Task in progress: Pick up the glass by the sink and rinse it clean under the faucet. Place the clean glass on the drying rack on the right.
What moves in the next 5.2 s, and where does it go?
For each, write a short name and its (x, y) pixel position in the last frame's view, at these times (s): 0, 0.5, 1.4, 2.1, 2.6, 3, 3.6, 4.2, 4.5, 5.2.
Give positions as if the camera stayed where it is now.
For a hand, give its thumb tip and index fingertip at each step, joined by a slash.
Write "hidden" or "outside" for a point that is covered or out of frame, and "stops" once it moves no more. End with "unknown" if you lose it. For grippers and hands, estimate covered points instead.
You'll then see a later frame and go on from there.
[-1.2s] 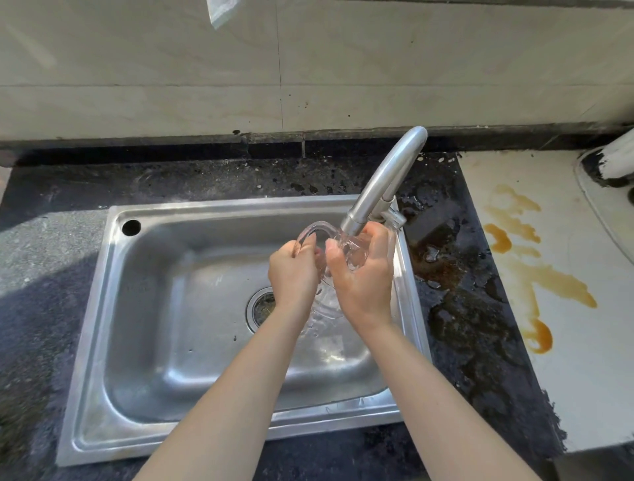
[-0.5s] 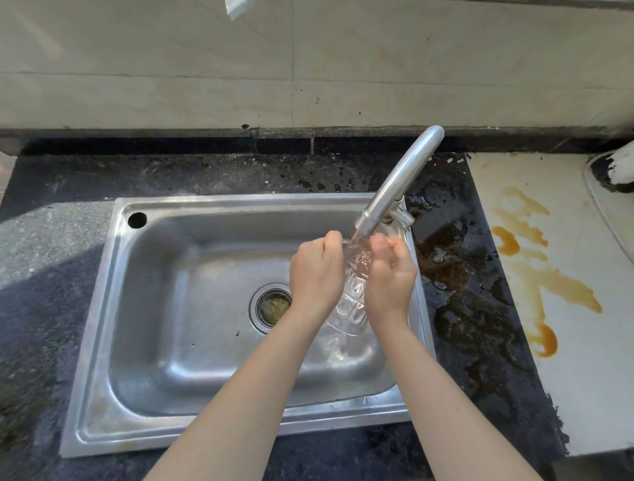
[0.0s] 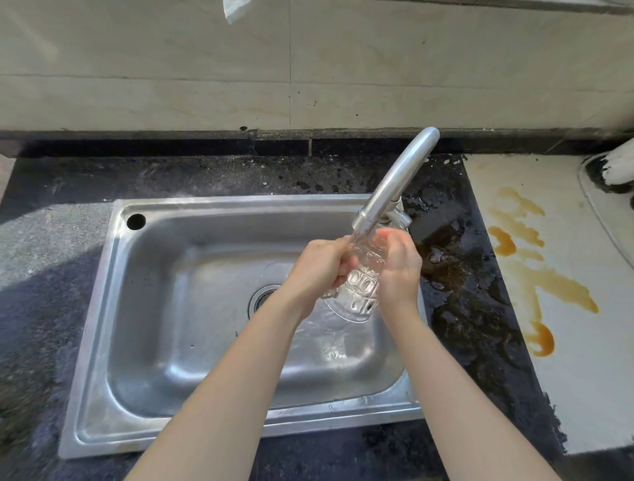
clear glass mug with handle: (360, 282) (321, 270) (321, 254) (361, 263) (358, 280) (335, 300) (335, 300) (372, 301) (375, 320) outside
left hand: (354, 242)/(358, 264) (303, 240)/(289, 271) (296, 252)/(284, 274) (340, 227)/(343, 227) (332, 235)/(340, 258) (318, 248)/(319, 274) (307, 266)/(309, 283) (333, 274)/(334, 293) (345, 246)/(363, 262) outside
right hand: (390, 232)/(372, 232) (328, 218)/(323, 230) (333, 226)/(332, 253) (366, 238)/(361, 241) (383, 222)/(379, 245) (392, 228)/(405, 210) (408, 229)/(410, 198) (368, 332)/(363, 267) (351, 364)/(364, 290) outside

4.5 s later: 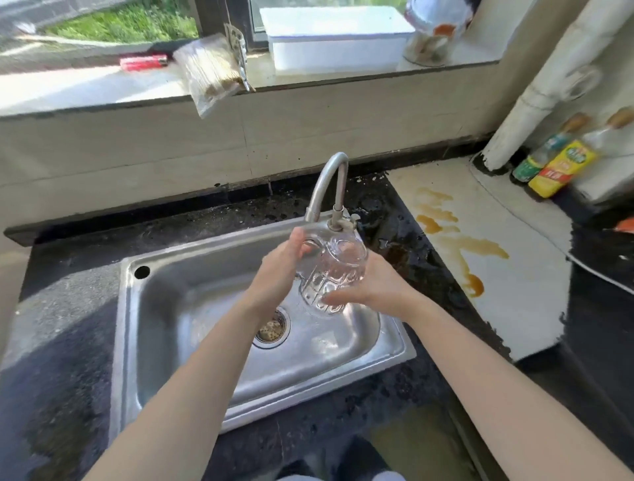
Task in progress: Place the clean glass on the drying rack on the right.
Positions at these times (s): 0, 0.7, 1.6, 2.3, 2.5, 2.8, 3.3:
clear glass mug with handle: (333, 273) (601, 438) hidden hidden hidden hidden hidden
left hand: (301, 226)/(319, 242) (593, 350)/(574, 355) unknown
right hand: (324, 303)/(323, 258) (574, 465)/(613, 409) unknown

